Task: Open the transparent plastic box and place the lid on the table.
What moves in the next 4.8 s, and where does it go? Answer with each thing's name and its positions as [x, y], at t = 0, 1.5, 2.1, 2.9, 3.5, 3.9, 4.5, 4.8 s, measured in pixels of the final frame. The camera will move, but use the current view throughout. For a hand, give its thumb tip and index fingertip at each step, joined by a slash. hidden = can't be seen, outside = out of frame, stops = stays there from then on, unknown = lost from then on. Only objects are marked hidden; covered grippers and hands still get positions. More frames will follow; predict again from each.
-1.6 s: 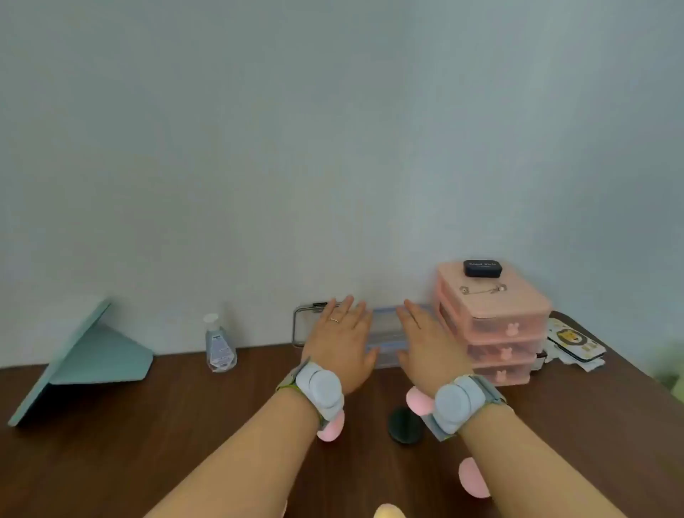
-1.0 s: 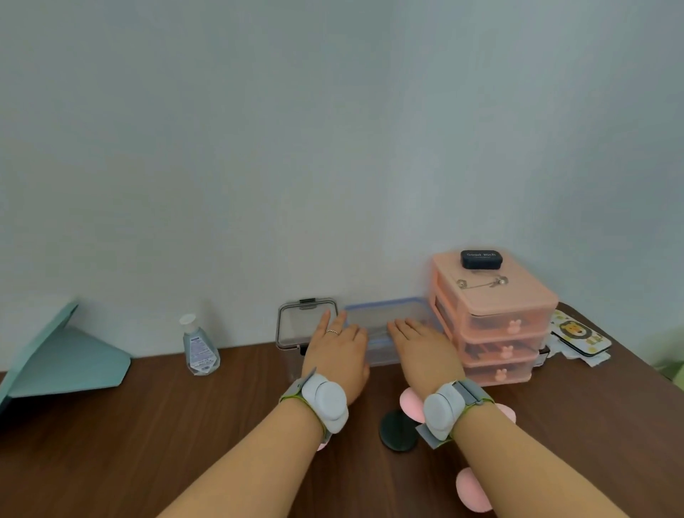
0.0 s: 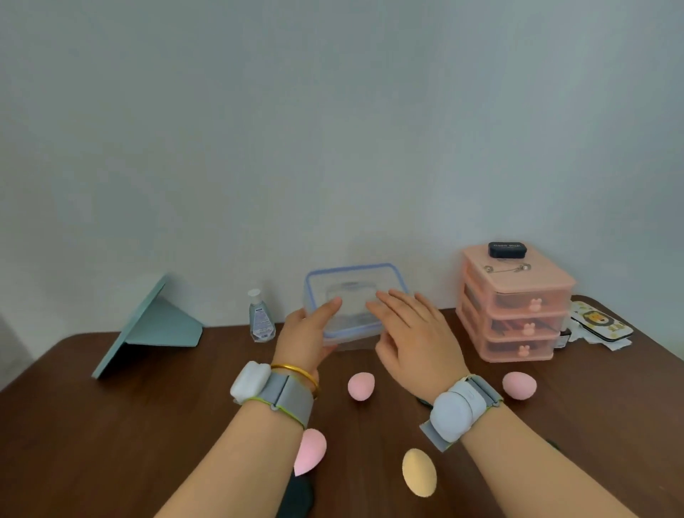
transparent plastic box: [356, 315] [302, 360] [301, 375] [282, 324] [292, 353] [306, 356] [313, 360] [303, 353]
clear lid with blue rim: [357, 300] [307, 358] [306, 373] [282, 309] [300, 346] [314, 354] [320, 358] [310, 350]
left hand: [339, 301]/[334, 302] [324, 352]/[285, 305] [320, 377]/[297, 330] [251, 314]/[242, 315] [305, 347]/[298, 321] [310, 357]/[293, 322] [317, 363]/[299, 326] [309, 350]/[300, 327]
right hand: [384, 331]/[373, 300] [315, 300]/[317, 314] [299, 309]/[316, 337] [310, 297]/[304, 312] [338, 292]/[327, 312] [358, 278]/[333, 290] [365, 297]/[344, 319] [358, 284]/[339, 301]

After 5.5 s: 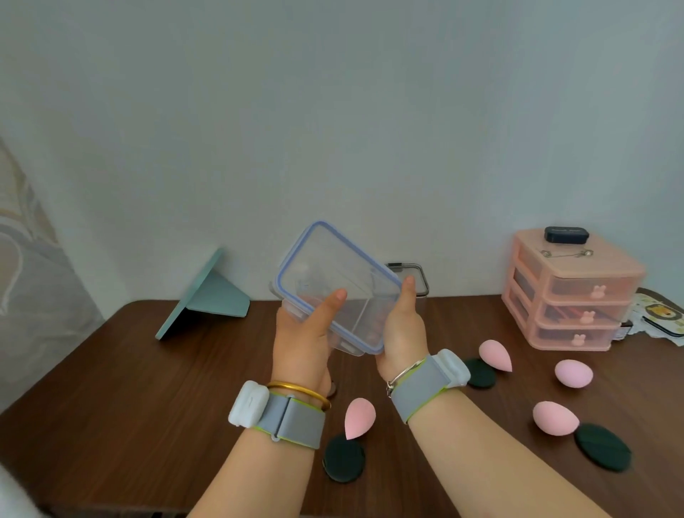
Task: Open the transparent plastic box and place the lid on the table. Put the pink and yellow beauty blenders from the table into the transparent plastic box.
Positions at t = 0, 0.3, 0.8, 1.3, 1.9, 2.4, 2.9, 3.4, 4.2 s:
transparent plastic box: [336, 297] [337, 300] [313, 313] [293, 323] [244, 331] [231, 327] [241, 341] [271, 353] [269, 369]
clear lid with blue rim: [339, 287] [341, 292] [311, 306] [301, 315] [310, 282] [286, 308] [280, 342] [298, 336] [299, 351]
left hand: [346, 290]/[336, 280] [345, 296]/[338, 296] [307, 292]/[307, 287] [225, 294]/[288, 298] [226, 302]/[232, 313] [200, 297]/[205, 311] [213, 311]/[218, 330] [246, 320]/[248, 335] [237, 332]/[251, 350]
right hand: [410, 270]/[375, 288] [406, 280]/[375, 298] [345, 285]/[339, 301] [342, 293]/[335, 302] [356, 268]/[345, 268] [317, 312]/[303, 298] [307, 357]/[297, 355] [314, 351]/[309, 357] [341, 365]/[338, 351]

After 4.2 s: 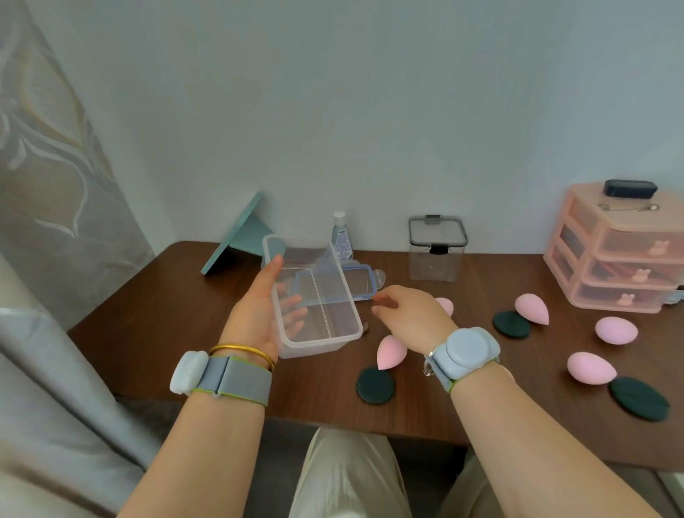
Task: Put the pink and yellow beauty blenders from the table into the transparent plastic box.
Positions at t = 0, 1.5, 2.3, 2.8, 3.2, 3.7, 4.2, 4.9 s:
transparent plastic box: [310, 297] [326, 328] [360, 318] [370, 319] [376, 324] [380, 324] [391, 323] [443, 340]
pink beauty blender: [391, 351] [342, 344] [367, 357] [376, 360] [382, 363] [387, 366] [397, 365] [448, 388]
pink beauty blender: [444, 307] [444, 307] [434, 308] [435, 287] [393, 283] [385, 321] [399, 330] [455, 348]
pink beauty blender: [591, 368] [591, 368] [591, 368] [591, 368] [591, 368] [591, 368] [591, 368] [562, 333]
left hand: [283, 258]/[293, 281] [309, 293]/[315, 312] [334, 278]/[339, 309] [345, 279]/[349, 310] [354, 281]/[356, 313] [364, 280]/[363, 309] [376, 294]/[375, 306] [423, 303]/[419, 324]
right hand: [377, 302]/[374, 291] [329, 346]/[342, 328] [444, 315]/[431, 295] [441, 285]/[439, 277] [384, 274]/[397, 255] [375, 308]/[390, 305] [391, 304]/[398, 285] [556, 349]/[554, 342]

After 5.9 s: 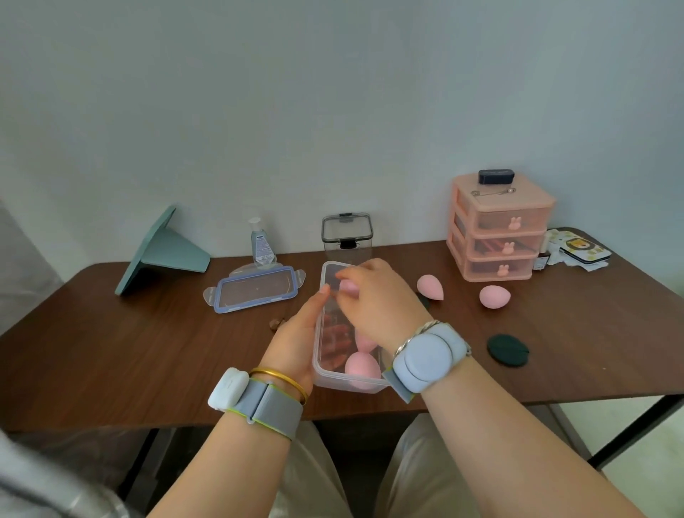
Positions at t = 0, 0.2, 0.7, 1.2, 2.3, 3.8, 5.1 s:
transparent plastic box: [351, 329] [351, 328] [348, 324] [354, 320] [354, 324] [378, 318] [358, 319]
pink beauty blender: [362, 368] [362, 369] [357, 362] [362, 350] [363, 352] [385, 354] [368, 353]
pink beauty blender: [364, 341] [364, 337] [362, 326] [371, 316] [373, 323] [398, 318] [376, 321]
pink beauty blender: [348, 287] [338, 297] [328, 308] [335, 325] [336, 322] [363, 318] [333, 312]
pink beauty blender: [430, 287] [430, 287] [430, 287] [430, 285] [343, 281] [374, 302] [351, 304]
pink beauty blender: [494, 297] [494, 297] [494, 297] [494, 297] [494, 297] [477, 285] [341, 330]
left hand: [338, 285]/[349, 300] [331, 288]/[349, 296] [320, 288]/[347, 295] [326, 280]/[347, 287] [332, 279]/[349, 285] [356, 272]/[376, 285] [334, 275]/[361, 285]
right hand: [337, 284]/[333, 267] [335, 295]/[332, 261] [346, 276]/[351, 251] [444, 293]/[444, 287] [347, 284]/[350, 265] [480, 291]/[484, 282] [350, 276]/[335, 274]

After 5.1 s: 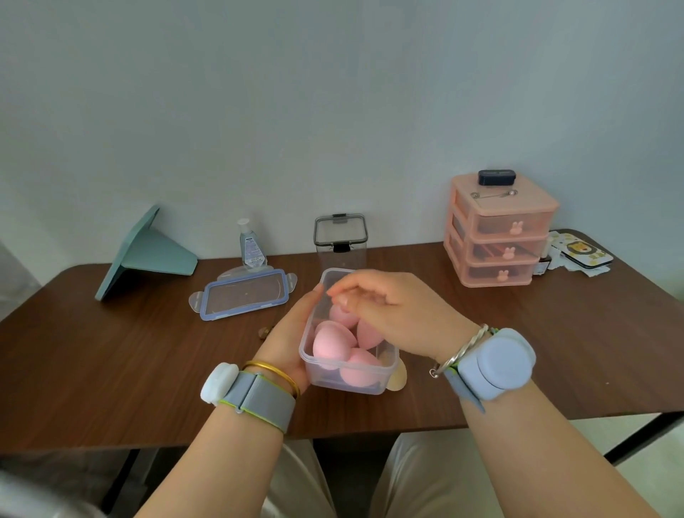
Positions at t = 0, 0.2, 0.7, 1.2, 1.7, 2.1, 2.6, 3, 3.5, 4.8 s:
transparent plastic box: [351, 332] [343, 328] [325, 313] [332, 326] [335, 338] [331, 333] [315, 335] [346, 345] [360, 345] [341, 350]
pink beauty blender: [361, 368] [355, 364] [342, 344] [345, 359] [348, 375] [347, 369] [328, 370] [338, 375] [328, 366] [322, 371]
pink beauty blender: [370, 334] [364, 325] [341, 309] [349, 322] [361, 337] [357, 331] [348, 334] [371, 352] [368, 360] [359, 368]
pink beauty blender: [324, 328] [318, 325] [298, 319] [307, 327] [324, 334] [323, 332] [312, 333] [339, 338] [348, 338] [347, 339]
pink beauty blender: [343, 315] [338, 311] [311, 299] [322, 310] [336, 319] [333, 314] [325, 313] [361, 326] [374, 335] [367, 332]
pink beauty blender: [332, 345] [325, 342] [311, 331] [316, 343] [321, 355] [319, 351] [294, 352] [316, 345] [322, 333] [321, 330]
yellow beauty blender: [395, 374] [395, 374] [392, 378] [392, 282] [362, 293] [352, 298] [345, 299] [390, 323] [401, 340] hidden
left hand: [325, 285]/[354, 296] [317, 283]/[339, 295] [295, 275]/[314, 291] [307, 287]/[327, 300] [320, 292]/[341, 301] [316, 290]/[336, 303] [305, 289]/[327, 303] [315, 297]/[334, 318] [322, 309]/[321, 313] [327, 330]/[320, 312]
right hand: [341, 291]/[325, 288] [378, 268]/[357, 249] [364, 364]/[374, 336] [384, 284]/[394, 263] [358, 295]/[357, 265] [362, 286]/[372, 256] [349, 287]/[364, 272] [405, 304]/[406, 309] [409, 314]/[416, 322] [366, 322]/[372, 314]

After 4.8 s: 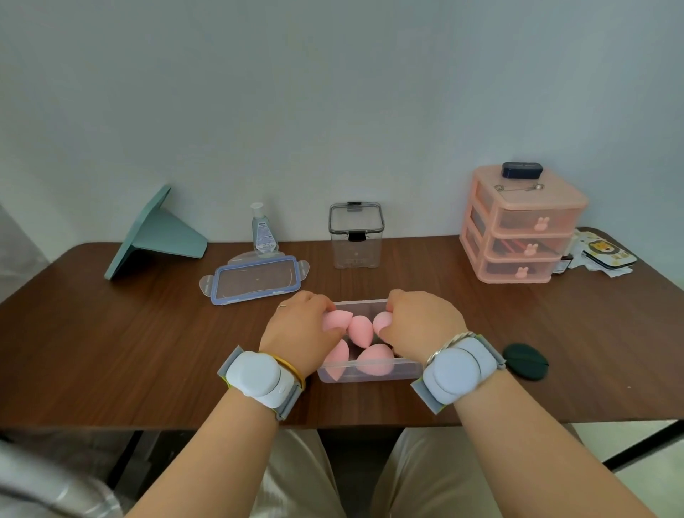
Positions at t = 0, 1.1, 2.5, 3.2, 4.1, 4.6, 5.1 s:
pink beauty blender: [361, 330] [360, 332] [367, 334] [369, 329] [377, 330] [375, 329] hidden
pink beauty blender: [383, 324] hidden [386, 324] [389, 310] [395, 319] [394, 324] [404, 318]
left hand: [342, 320]/[335, 301] [340, 320]/[331, 306] [364, 321]/[363, 305] [379, 329]/[361, 318] [377, 327]/[374, 314] [386, 325]/[366, 315] [398, 333]/[403, 325]
right hand: [383, 314]/[388, 306] [353, 320]/[358, 320] [391, 314]/[399, 317] [388, 300]/[398, 294] [400, 325]/[395, 300] [394, 319]/[390, 308] [407, 324]/[414, 312]

